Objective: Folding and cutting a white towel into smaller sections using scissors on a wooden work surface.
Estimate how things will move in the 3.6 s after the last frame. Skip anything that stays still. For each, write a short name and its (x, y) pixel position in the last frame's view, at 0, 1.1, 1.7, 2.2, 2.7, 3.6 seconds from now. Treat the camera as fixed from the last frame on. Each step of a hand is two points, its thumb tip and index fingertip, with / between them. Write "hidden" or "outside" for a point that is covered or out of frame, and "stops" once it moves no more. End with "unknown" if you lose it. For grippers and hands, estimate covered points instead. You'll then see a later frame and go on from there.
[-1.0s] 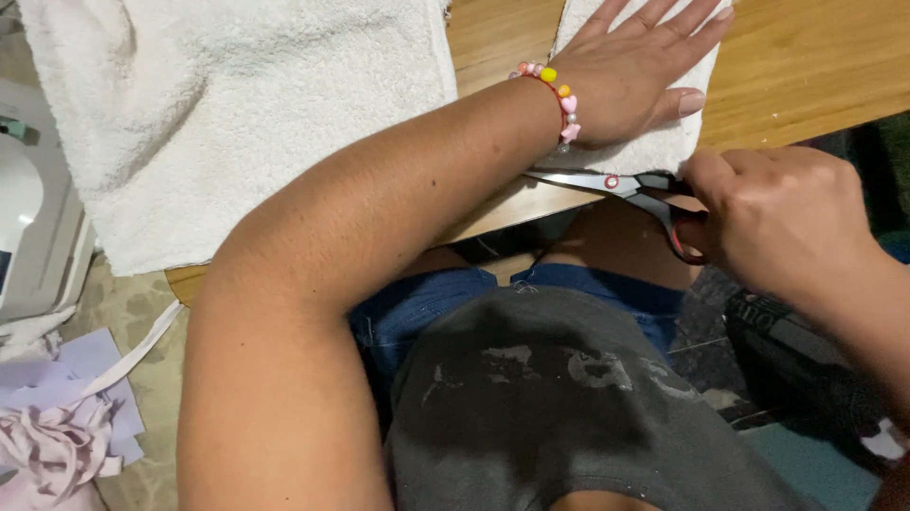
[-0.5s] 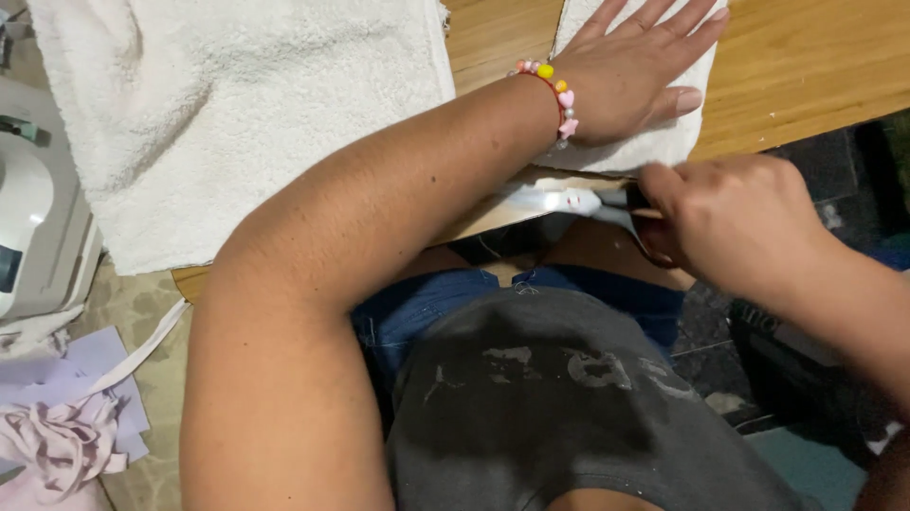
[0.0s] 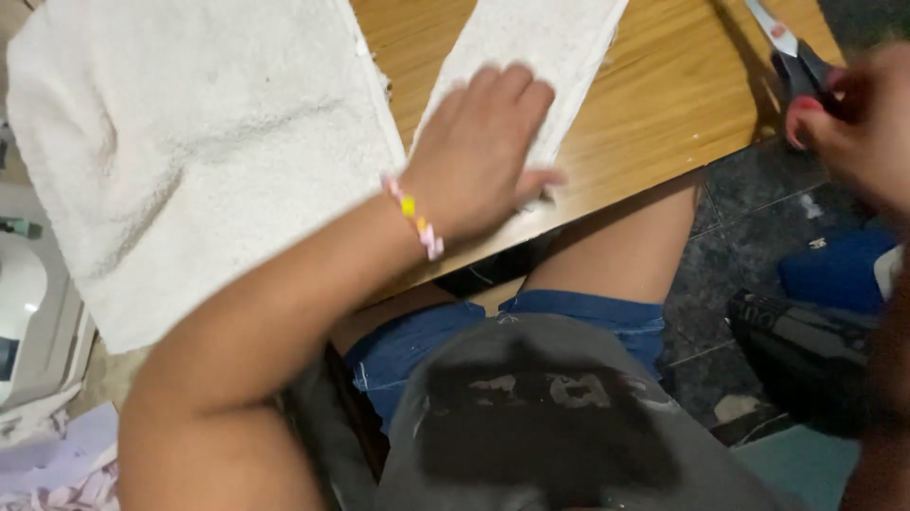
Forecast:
red and black scissors: (789, 54) hidden (719, 13) stops
small rectangular white towel piece: (533, 64) (545, 105) (553, 95) (496, 8) outside outside
small white towel piece with rounded corner: hidden (515, 69) (515, 69) (515, 69) (515, 69) outside
left hand: (557, 188)/(552, 112) (467, 107)/(472, 111) (502, 144)/(482, 90) (458, 36)/(458, 14) (420, 57)/(433, 55) outside
right hand: (799, 123)/(832, 91) (651, 79)/(625, 73) (638, 62)/(623, 57) (683, 8)/outside (630, 56)/(633, 40) outside

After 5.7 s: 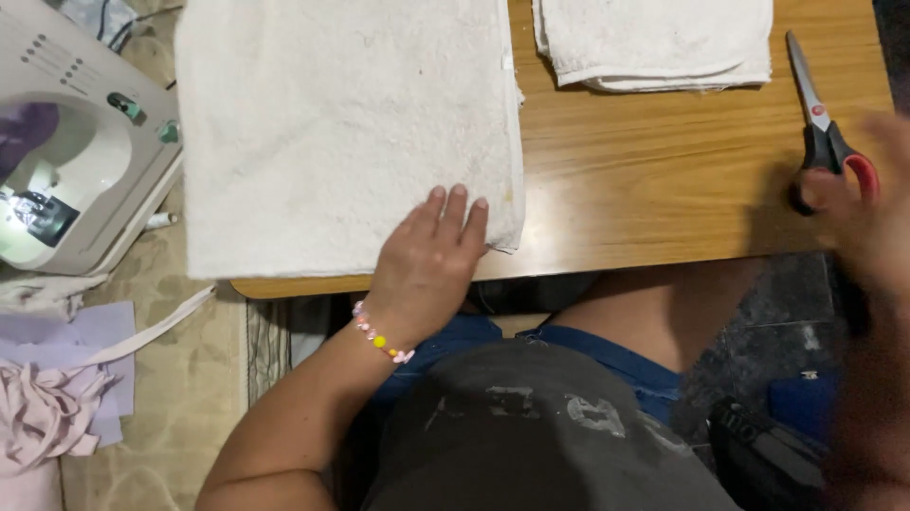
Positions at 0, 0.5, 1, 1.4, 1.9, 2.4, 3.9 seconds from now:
large white towel: (348, 128) (415, 159) (424, 179) (431, 196) (445, 189) (452, 169) (453, 55)
small white towel piece with rounded corner: (654, 34) (670, 18) (456, 101) (464, 92) (464, 92) hidden hidden
left hand: (471, 236)/(478, 204) (567, 282)/(573, 279) (569, 305)/(612, 289) (315, 312)/(273, 305) (332, 313)/(338, 304) (256, 261)/(296, 226) (460, 96)/(450, 12)
right hand: (775, 171)/(812, 103) (648, 35)/(636, 4) (471, 185)/(444, 112) (646, 298)/(590, 225) (598, 247)/(581, 239) (626, 181)/(628, 140) (508, 95)/outside

